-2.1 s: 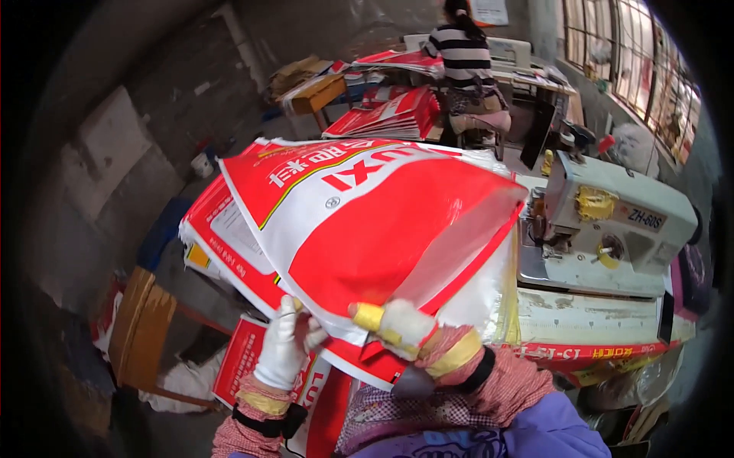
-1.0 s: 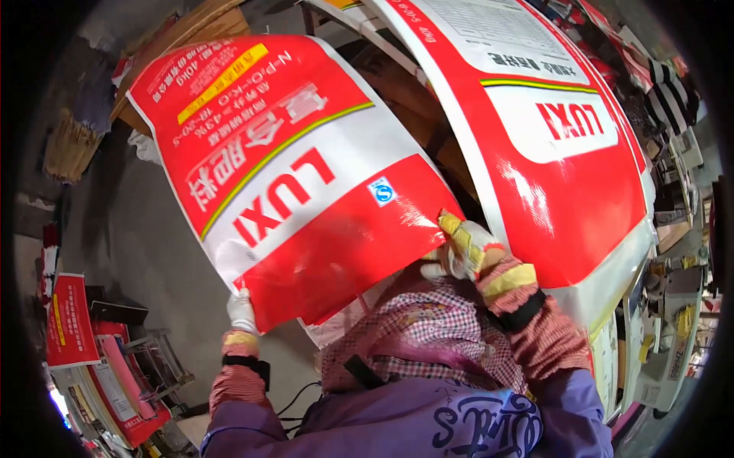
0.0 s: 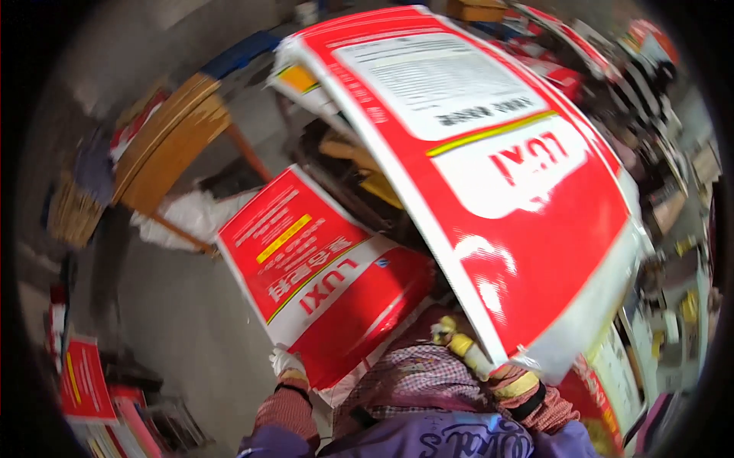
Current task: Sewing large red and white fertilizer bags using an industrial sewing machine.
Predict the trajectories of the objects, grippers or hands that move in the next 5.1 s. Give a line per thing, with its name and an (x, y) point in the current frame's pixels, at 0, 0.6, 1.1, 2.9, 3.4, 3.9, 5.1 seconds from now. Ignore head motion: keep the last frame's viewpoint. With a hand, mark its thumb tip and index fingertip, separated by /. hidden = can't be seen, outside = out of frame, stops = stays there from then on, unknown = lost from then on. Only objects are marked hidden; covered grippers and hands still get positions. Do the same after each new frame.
red and white LUXI fertilizer bag: (319, 275) (327, 289) stops
red and white LUXI fertilizer bag: (487, 155) (486, 166) (488, 168) (497, 144) (485, 139) (468, 165) (496, 137)
left hand: (287, 352)/(274, 351) (478, 367)/(505, 347) (489, 359)/(511, 349) (611, 195)/(605, 187) (523, 331)/(523, 324) (639, 188)/(651, 183) unknown
right hand: (438, 338)/(433, 329) (494, 380)/(488, 369) (520, 356)/(515, 345) (561, 289)/(566, 279) (596, 184)/(598, 174) (583, 172)/(586, 160) (526, 331)/(520, 317)

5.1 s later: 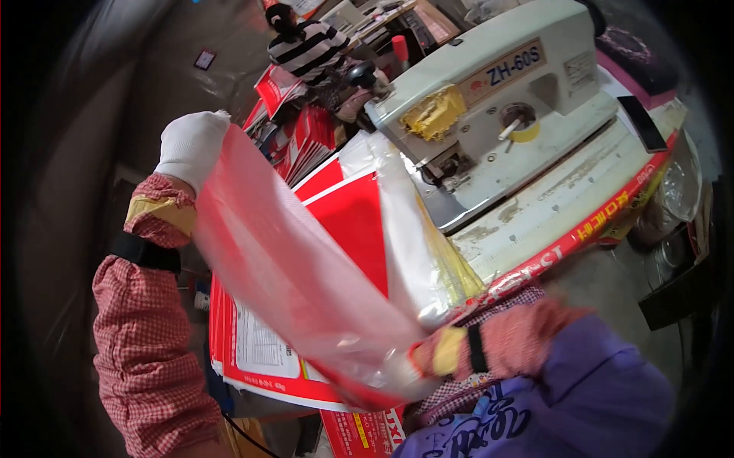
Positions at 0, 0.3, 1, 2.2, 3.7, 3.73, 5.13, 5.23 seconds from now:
red and white LUXI fertilizer bag: (292, 298) (334, 300) (348, 295) (398, 302) (367, 253) (361, 252) (369, 233) (352, 229)
left hand: (225, 123)/(222, 125) (248, 139)/(242, 142) (268, 131)/(264, 132) (411, 184)/(414, 179) (367, 347)/(367, 324) (379, 360)/(384, 342) (480, 359)/(473, 357) (446, 329)/(434, 323)
right hand: (400, 363)/(396, 355) (471, 303)/(474, 287) (427, 271)/(430, 274) (520, 326)/(525, 326) (447, 228)/(443, 221) (445, 231)/(441, 223) (446, 218)/(436, 212) (440, 225)/(428, 223)

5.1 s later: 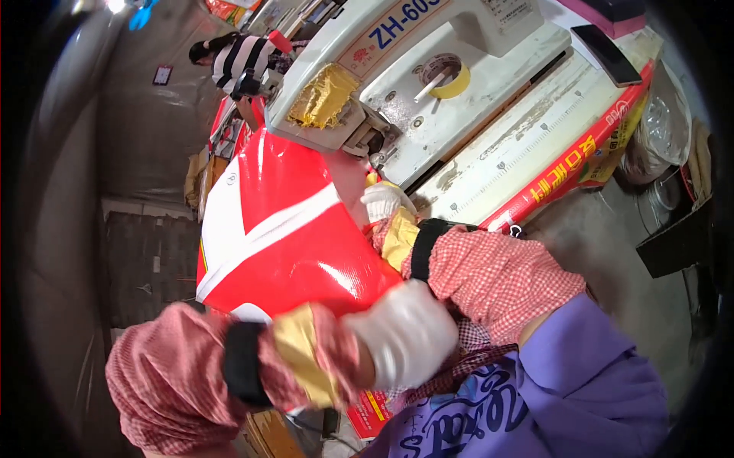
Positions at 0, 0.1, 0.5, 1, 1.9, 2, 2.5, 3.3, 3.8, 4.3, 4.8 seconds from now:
red and white LUXI fertilizer bag: (287, 235) (276, 232) (291, 248) (293, 232) (258, 209) (264, 210) (232, 257) (249, 300) (298, 313) (297, 368) (360, 414)
left hand: (416, 349)/(409, 347) (375, 320)/(361, 316) (370, 353)/(376, 344) (333, 226)/(331, 212) (352, 206)/(351, 206) (341, 233)/(340, 229) (194, 352)/(181, 343) (213, 344)/(216, 336) (277, 402)/(283, 398) (350, 449)/(360, 437) (450, 450)/(454, 446)
right hand: (377, 197)/(366, 192) (377, 203)/(363, 204) (383, 213)/(374, 217) (380, 185)/(378, 186) (359, 205)/(354, 182) (365, 217)/(357, 183) (306, 337)/(317, 324) (188, 127)/(162, 142) (370, 252)/(362, 242) (355, 248)/(367, 249) (379, 360)/(383, 356)

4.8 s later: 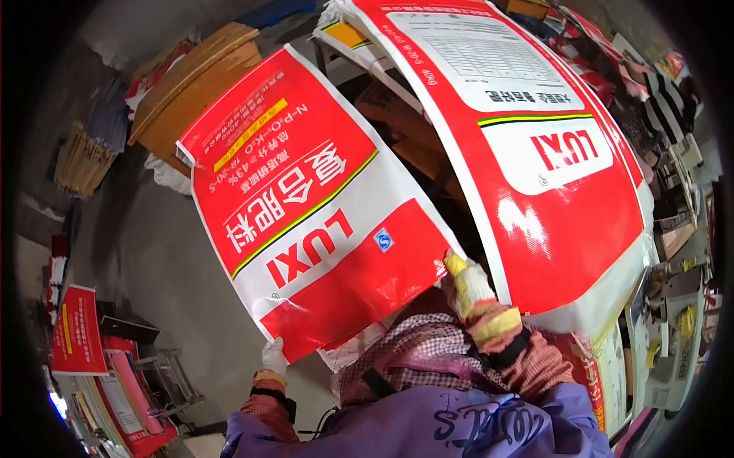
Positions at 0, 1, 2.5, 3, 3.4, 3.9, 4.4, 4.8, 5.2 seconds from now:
red and white LUXI fertilizer bag: (310, 212) (356, 246) stops
red and white LUXI fertilizer bag: (533, 137) (533, 137) (532, 140) (542, 135) (535, 140) (515, 156) (516, 126) (555, 170) (551, 188)
left hand: (279, 335)/(283, 335) (357, 271)/(347, 250) (600, 271)/(593, 265) (612, 267)/(613, 262) (633, 266)/(640, 264) (656, 207)/(659, 206) unknown
right hand: (442, 260)/(440, 258) (513, 339)/(511, 327) (594, 290)/(576, 292) (609, 233)/(606, 223) (646, 217)/(642, 207) (618, 215)/(615, 199) (577, 247)/(584, 235) (612, 315)/(631, 308) (620, 332)/(629, 323)

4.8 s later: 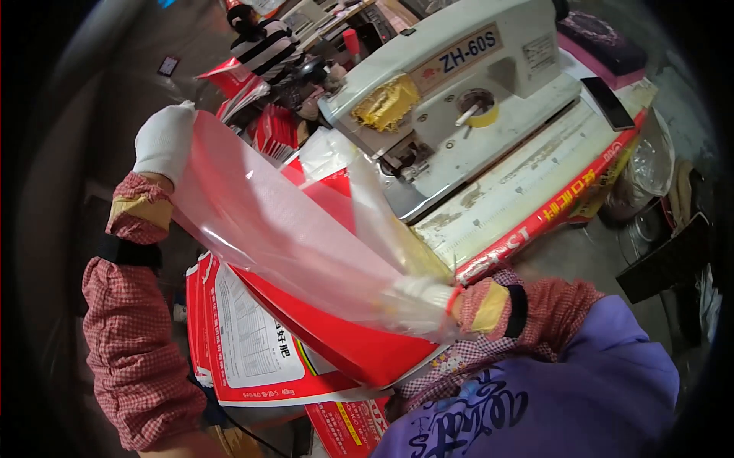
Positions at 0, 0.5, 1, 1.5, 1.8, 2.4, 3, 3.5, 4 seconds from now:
red and white LUXI fertilizer bag: (298, 292) (312, 298) (338, 315) (366, 315) (369, 307) (340, 278) (333, 281) (311, 273) (320, 266)
left hand: (190, 110)/(184, 115) (222, 104)/(218, 106) (305, 128)/(302, 120) (377, 172)/(379, 167) (389, 181)/(387, 182) (321, 147)/(320, 143) (430, 233)/(462, 238) (373, 256)/(378, 244) (460, 392)/(457, 391)
right hand: (381, 291)/(369, 271) (395, 285)/(392, 260) (398, 315)/(397, 298) (505, 308)/(497, 300) (515, 338)/(519, 325) (392, 201)/(400, 196) (394, 204)/(394, 196) (399, 204)/(402, 202) (410, 243)/(411, 234)

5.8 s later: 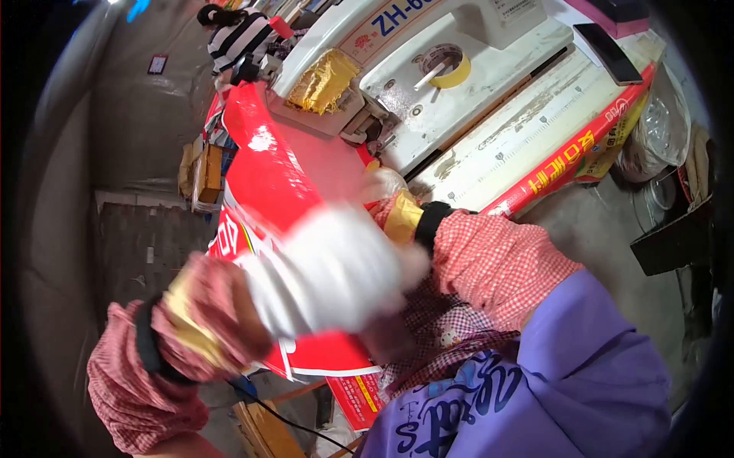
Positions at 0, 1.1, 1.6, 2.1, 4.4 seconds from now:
red and white LUXI fertilizer bag: (281, 212) (253, 201) (237, 274) (262, 334) (385, 389)
left hand: (371, 281)/(382, 259) (314, 226)/(314, 227) (241, 354)/(255, 340) (307, 405)/(312, 393) (443, 417)/(443, 414)
right hand: (371, 201)/(359, 189) (358, 211)/(345, 172) (264, 314)/(281, 316) (339, 199)/(329, 217) (370, 322)/(370, 315)

